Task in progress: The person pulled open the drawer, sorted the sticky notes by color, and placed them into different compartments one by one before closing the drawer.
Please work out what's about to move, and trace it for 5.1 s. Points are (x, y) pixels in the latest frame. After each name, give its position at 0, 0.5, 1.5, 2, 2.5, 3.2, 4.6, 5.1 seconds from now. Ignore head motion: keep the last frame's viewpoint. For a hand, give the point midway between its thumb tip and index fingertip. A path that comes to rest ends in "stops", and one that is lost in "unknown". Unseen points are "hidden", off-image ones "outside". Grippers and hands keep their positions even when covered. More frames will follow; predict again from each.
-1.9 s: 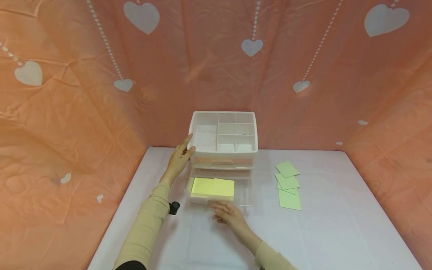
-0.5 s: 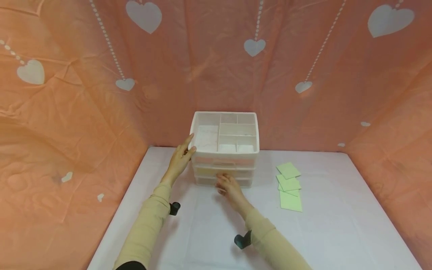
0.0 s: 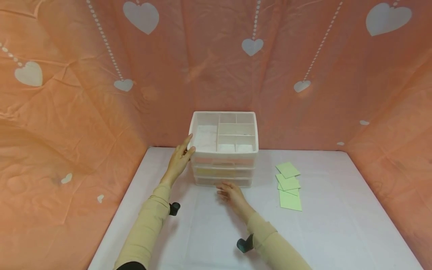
clear plastic drawer: (223, 181) (223, 182) (222, 187) (222, 193) (222, 198) stops
right hand: (217, 183) (222, 186) (224, 191) (223, 200) (222, 211) (219, 214) (292, 193) (295, 201)

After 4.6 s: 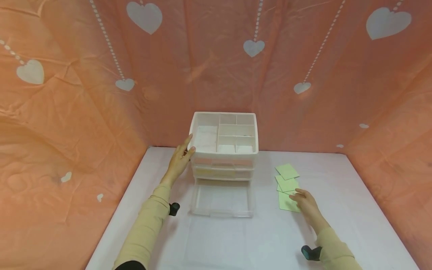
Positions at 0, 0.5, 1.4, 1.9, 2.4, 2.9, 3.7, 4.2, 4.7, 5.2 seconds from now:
green sticky note pad: (289, 201) (290, 201) (290, 201) (289, 204) (292, 205) (282, 192) (238, 186) (219, 191) (209, 197) (205, 199)
right hand: (291, 193) (294, 200) (294, 201) (296, 202) (300, 201) (289, 192) (246, 185) (226, 189) (214, 196) (212, 196)

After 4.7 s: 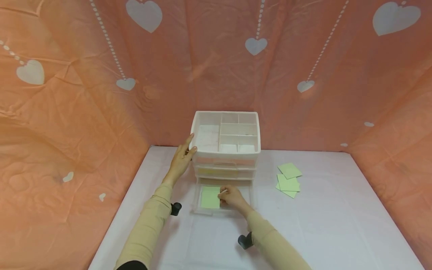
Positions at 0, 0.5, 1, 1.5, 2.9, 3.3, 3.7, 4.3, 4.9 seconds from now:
right hand: (216, 196) (214, 196) (215, 194) (228, 184) (293, 185) (293, 189) (295, 191) (300, 187) (294, 184)

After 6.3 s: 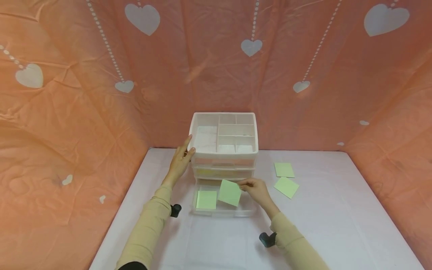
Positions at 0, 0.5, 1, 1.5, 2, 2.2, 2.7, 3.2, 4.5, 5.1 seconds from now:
right hand: (237, 186) (231, 191) (231, 192) (230, 188) (247, 178) (260, 176) (282, 176) (289, 185) (297, 187) (296, 181)

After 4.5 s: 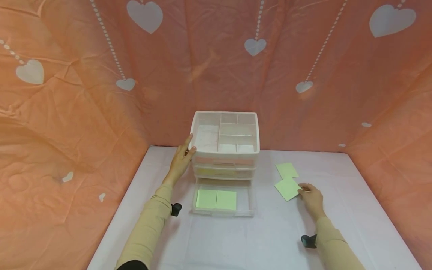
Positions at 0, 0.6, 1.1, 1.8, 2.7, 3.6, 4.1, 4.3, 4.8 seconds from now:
green sticky note pad: (288, 188) (287, 187) (268, 179) (241, 190) (238, 198) stops
right hand: (297, 188) (297, 183) (277, 174) (247, 182) (242, 191) (268, 174) (291, 170) (291, 173) (291, 178)

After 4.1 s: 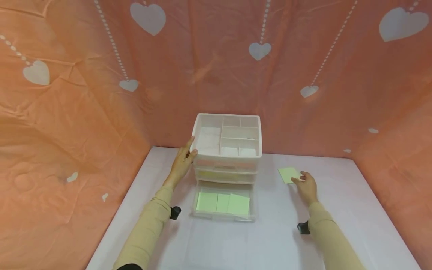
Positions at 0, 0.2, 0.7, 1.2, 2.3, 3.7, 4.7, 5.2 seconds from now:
green sticky note pad: (290, 175) (290, 175) (289, 176) (291, 176) (292, 179) (236, 203) stops
right hand: (295, 176) (294, 180) (294, 184) (298, 186) (300, 180) (242, 194) (230, 206) (220, 222)

